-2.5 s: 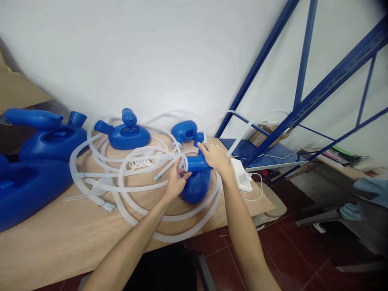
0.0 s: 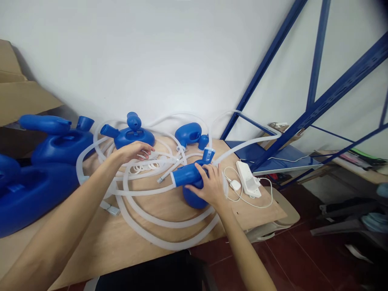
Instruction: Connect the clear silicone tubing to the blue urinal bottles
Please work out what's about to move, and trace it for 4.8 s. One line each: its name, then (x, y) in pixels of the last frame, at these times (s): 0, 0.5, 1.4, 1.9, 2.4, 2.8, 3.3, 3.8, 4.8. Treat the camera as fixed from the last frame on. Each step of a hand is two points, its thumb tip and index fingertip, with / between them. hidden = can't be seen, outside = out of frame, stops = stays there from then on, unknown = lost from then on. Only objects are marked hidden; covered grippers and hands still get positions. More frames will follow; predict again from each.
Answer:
blue funnel receiver: (189, 174) (191, 174) (173, 146) (186, 139) (177, 141) (151, 136) (151, 139) (146, 138) (148, 184)
white gasket ring: (173, 179) (176, 174) (153, 144) (153, 153) hidden hidden hidden hidden hidden
clear silicone tube: (276, 134) (279, 136) (267, 132) (271, 133) (266, 132) (264, 133) (262, 131) (239, 120) (231, 172)
left hand: (153, 150)/(152, 149) (156, 149)/(149, 147) (158, 145)/(153, 139) (157, 152)/(155, 151) (159, 139)/(162, 133) (151, 140)/(146, 126) (145, 147)/(144, 127) (139, 148)/(139, 128) (152, 191)/(159, 180)
right hand: (187, 184)/(193, 163) (188, 180)/(198, 164) (172, 155)/(178, 132) (184, 147)/(192, 128) (177, 148)/(184, 129) (172, 146)/(175, 130) (169, 152)/(172, 143) (168, 152)/(168, 145) (152, 199)/(163, 191)

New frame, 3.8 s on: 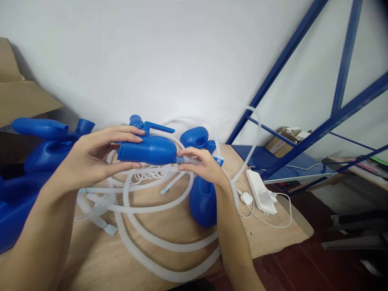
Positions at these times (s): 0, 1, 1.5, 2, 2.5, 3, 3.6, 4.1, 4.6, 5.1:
blue funnel receiver: (150, 150) (151, 204) outside (151, 207) (212, 179) (217, 188) stops
blue urinal bottle: (204, 200) (204, 200) (204, 200) (204, 200) (208, 204) (209, 205) (209, 206) stops
clear silicone tube: (259, 129) (248, 190) (248, 192) (270, 230) (270, 230) (270, 230) (270, 223) (269, 221) stops
left hand: (141, 163)/(142, 141) (156, 214)/(164, 201) unknown
right hand: (176, 166)/(175, 156) (156, 230)/(169, 216) outside (224, 189)/(227, 180) (208, 198)/(217, 183) (211, 202)/(216, 186) (212, 205)/(216, 188) (211, 205)/(214, 188) (212, 207)/(214, 191) (214, 210)/(214, 191)

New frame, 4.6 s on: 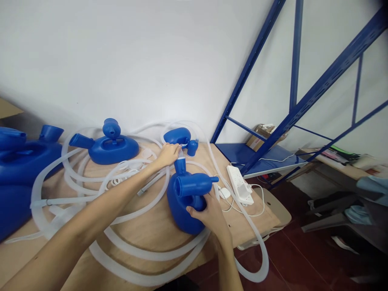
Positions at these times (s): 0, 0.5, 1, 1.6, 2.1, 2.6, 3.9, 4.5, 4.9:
blue urinal bottle: (186, 206) (187, 206) (184, 207) (179, 209) stops
clear silicone tube: (242, 210) (242, 209) (237, 206) (235, 206) (236, 207) (235, 207) (213, 197) (232, 197) (226, 189)
left hand: (183, 151)/(181, 152) (170, 157)/(174, 148) (177, 171)/(160, 166) (146, 159)/(131, 164) (141, 170)/(137, 171) (136, 168)/(139, 166) (139, 147)/(136, 144) (154, 147)/(151, 146) (153, 119)/(147, 114)
right hand: (190, 205)/(192, 189) (192, 208)/(192, 189) (195, 208)/(192, 190) (195, 207)/(189, 194) (193, 205)/(189, 192) (190, 204)/(190, 187) outside (182, 274)/(178, 251) (233, 266)/(219, 254)

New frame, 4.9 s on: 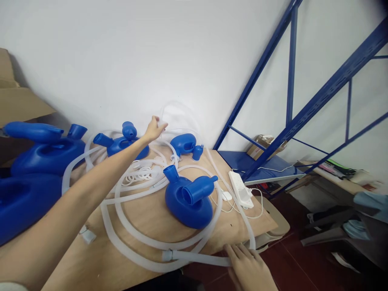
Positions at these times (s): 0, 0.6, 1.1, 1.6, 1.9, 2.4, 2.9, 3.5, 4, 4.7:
clear silicone tube: (229, 190) (193, 119) (136, 135) (139, 168) (128, 157) (139, 186) (139, 186) (143, 184) (147, 185) hidden
clear silicone tube: (161, 267) (161, 267) (161, 267) (161, 267) (161, 267) (161, 267) (161, 267) (161, 267) (161, 267) (177, 255)
clear silicone tube: (166, 245) (166, 245) (166, 245) (166, 245) (166, 245) (166, 245) (166, 245) (166, 245) (166, 245) (179, 245)
left hand: (166, 124)/(161, 119) (78, 110)/(58, 102) (81, 160)/(61, 149) (89, 193)/(89, 184) (93, 202)/(92, 182) (79, 245)/(87, 213) (60, 215)/(83, 205) (96, 188)/(100, 180) (87, 192)/(105, 176) (150, 252)/(144, 237)
right hand: (234, 259)/(222, 247) (273, 175)/(272, 158) (159, 144)/(145, 147) (152, 151)/(148, 149) (130, 151)/(134, 140) (150, 174)/(138, 165) (158, 169)/(148, 169) (178, 174)/(160, 170) (189, 165)/(183, 145) (211, 250)/(192, 238)

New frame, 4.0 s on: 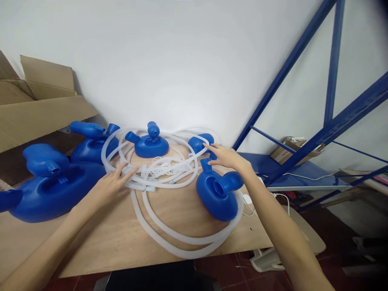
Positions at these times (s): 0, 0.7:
clear silicone tube: (193, 254) (196, 246)
left hand: (122, 180)/(135, 168) (171, 239)/(166, 225)
right hand: (209, 163)/(203, 144) (229, 249)/(210, 234)

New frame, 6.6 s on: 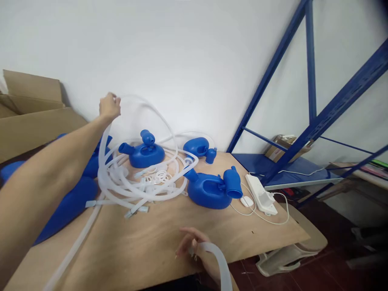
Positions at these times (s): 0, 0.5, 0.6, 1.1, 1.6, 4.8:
clear silicone tube: (76, 247) (72, 252) (64, 256) (168, 277) (144, 265) (189, 229)
right hand: (191, 240)/(177, 231) (188, 233)/(189, 211) (189, 233)/(191, 208) (178, 213)/(178, 196) (174, 195)/(172, 182) unknown

